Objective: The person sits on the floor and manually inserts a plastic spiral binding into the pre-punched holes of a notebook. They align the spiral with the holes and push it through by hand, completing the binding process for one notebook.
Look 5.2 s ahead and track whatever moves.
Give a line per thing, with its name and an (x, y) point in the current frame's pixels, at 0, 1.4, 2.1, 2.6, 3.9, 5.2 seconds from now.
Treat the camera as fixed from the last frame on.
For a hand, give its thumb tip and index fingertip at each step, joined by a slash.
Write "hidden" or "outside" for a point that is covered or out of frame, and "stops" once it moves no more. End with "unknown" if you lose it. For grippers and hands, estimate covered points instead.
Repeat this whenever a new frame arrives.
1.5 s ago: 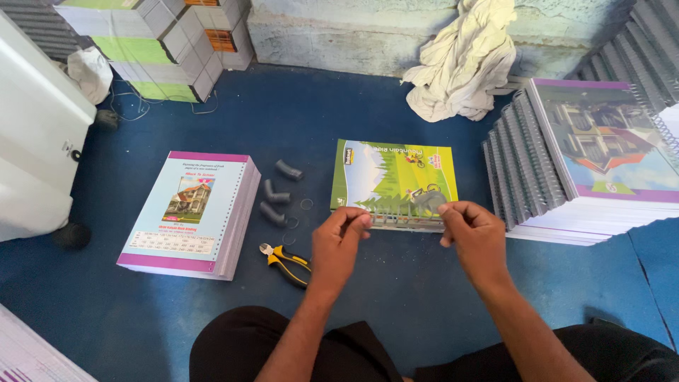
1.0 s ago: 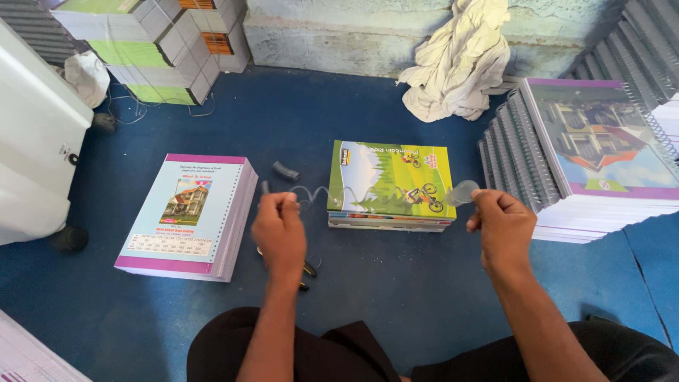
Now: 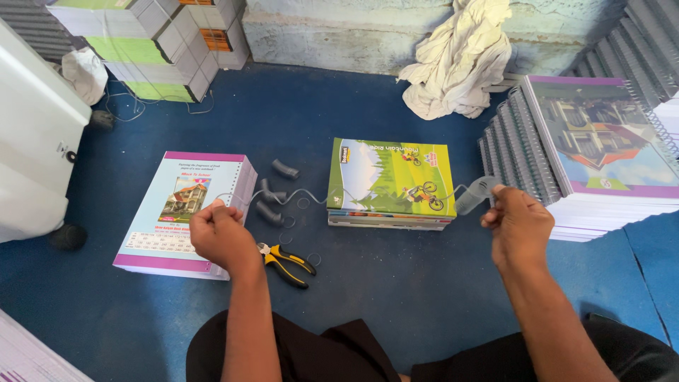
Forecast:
long clear plastic spiral coil: (377, 196) (404, 218) (391, 192) (383, 192) (391, 225) (410, 222)
left hand: (218, 204)/(225, 207) (375, 224)/(375, 235) (270, 191)/(271, 202) (248, 191)/(254, 201) (383, 226)/(388, 216) (382, 235)/(376, 219)
right hand: (499, 188)/(499, 197) (428, 212)/(426, 214) (485, 188)/(485, 197) (493, 189)/(491, 197) (390, 239)/(391, 230) (438, 205)/(432, 203)

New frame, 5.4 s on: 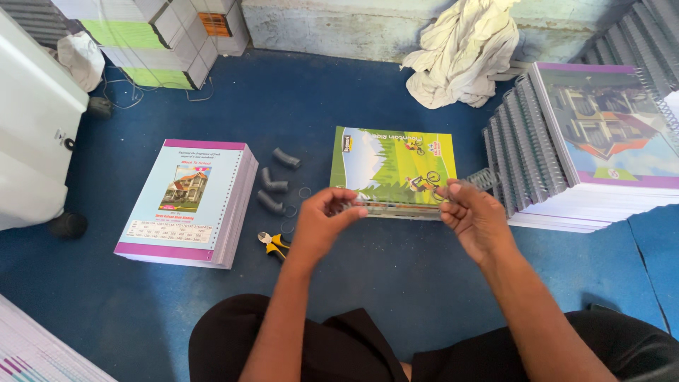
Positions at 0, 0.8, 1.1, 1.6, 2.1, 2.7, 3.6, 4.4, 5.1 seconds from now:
long clear plastic spiral coil: (408, 204) (381, 189) (489, 175) (430, 176) (385, 207) (387, 223) (398, 210) (386, 179) (380, 175)
left hand: (365, 211)/(359, 196) (274, 187)/(268, 180) (247, 187)/(245, 179) (288, 182)/(289, 180) (367, 211)/(363, 194) (395, 238)/(397, 212) (387, 224)/(382, 202) (275, 186)/(275, 180) (218, 180)/(220, 178)
right hand: (456, 186)/(450, 185) (496, 174)/(493, 177) (513, 173)/(514, 176) (456, 187)/(449, 189) (413, 207)/(406, 207) (403, 214)/(399, 215) (422, 202)/(420, 205) (503, 173)/(504, 184) (542, 173)/(544, 182)

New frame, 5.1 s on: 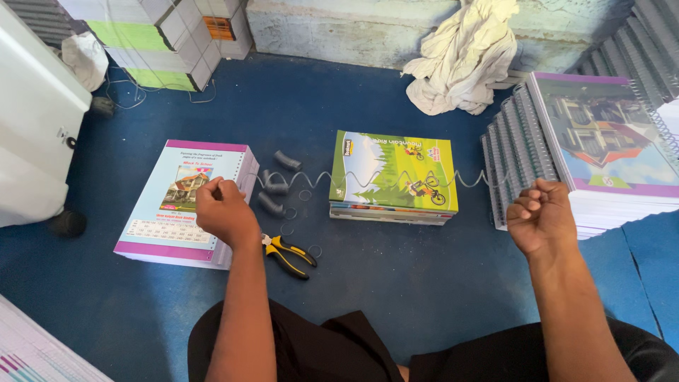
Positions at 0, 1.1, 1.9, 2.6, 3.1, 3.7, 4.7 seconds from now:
long clear plastic spiral coil: (382, 179) (406, 229) (392, 230) (393, 249) (389, 247) (387, 243) (399, 241)
left hand: (222, 182)/(224, 180) (383, 236)/(377, 229) (374, 230)/(386, 237) (384, 262)/(384, 237) (403, 256)/(400, 239) (400, 249)/(398, 237) (398, 238)/(395, 239)
right hand: (540, 180)/(542, 188) (447, 217)/(448, 224) (451, 220)/(450, 225) (424, 247)/(424, 248) (411, 247)/(410, 246) (406, 244)/(404, 245) (412, 232)/(405, 242)

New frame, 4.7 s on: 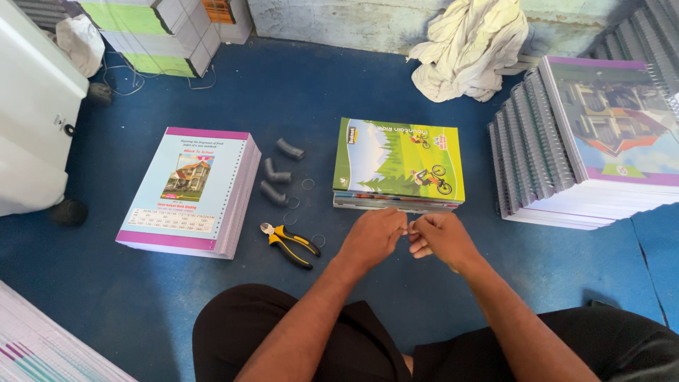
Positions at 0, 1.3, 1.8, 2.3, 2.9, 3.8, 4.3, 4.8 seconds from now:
long clear plastic spiral coil: (403, 230) (373, 259) (373, 261) (382, 257) (379, 262) (375, 262) (395, 254) (400, 266)
left hand: (402, 227)/(400, 228) (402, 233)/(396, 221) (402, 235)/(399, 225) (400, 224)/(395, 224) (404, 229)/(397, 228) (402, 244)/(394, 192) (393, 227)/(389, 224) (317, 191)/(310, 189)
right hand: (417, 221)/(409, 231) (416, 222)/(411, 225) (412, 226)/(407, 227) (412, 216)/(408, 220) (419, 216)/(413, 220) (413, 229)/(410, 231) (442, 229)/(444, 235) (445, 220)/(447, 218)

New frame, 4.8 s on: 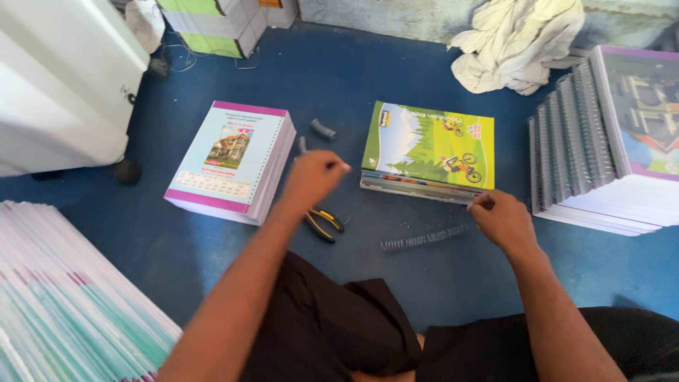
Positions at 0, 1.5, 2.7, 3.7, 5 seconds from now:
left hand: (348, 167)/(341, 166) (253, 197)/(239, 175) (256, 197)/(242, 178) (256, 201)/(249, 173) (228, 219)/(250, 175)
right hand: (473, 207)/(476, 206) (463, 210)/(468, 206) (444, 209)/(447, 206) (322, 219)/(319, 215) (332, 232)/(329, 228)

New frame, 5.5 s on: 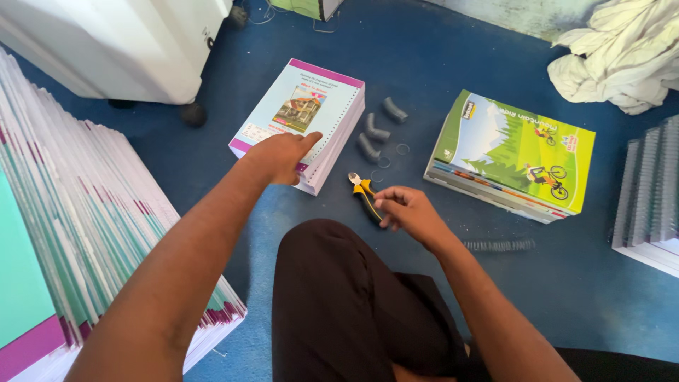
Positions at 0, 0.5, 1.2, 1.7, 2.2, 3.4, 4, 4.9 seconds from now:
left hand: (292, 181)/(317, 133) (289, 175)/(316, 134) (289, 172)/(307, 129) (290, 177)/(311, 138) (288, 163)/(307, 132) (292, 178)/(315, 137) (291, 170)/(306, 137) (290, 171)/(306, 136)
right hand: (380, 202)/(377, 201) (337, 184)/(333, 187) (321, 187)/(312, 176) (323, 187)/(312, 166) (329, 192)/(326, 170) (318, 195)/(317, 164) (314, 181)/(316, 166) (316, 181)/(317, 165)

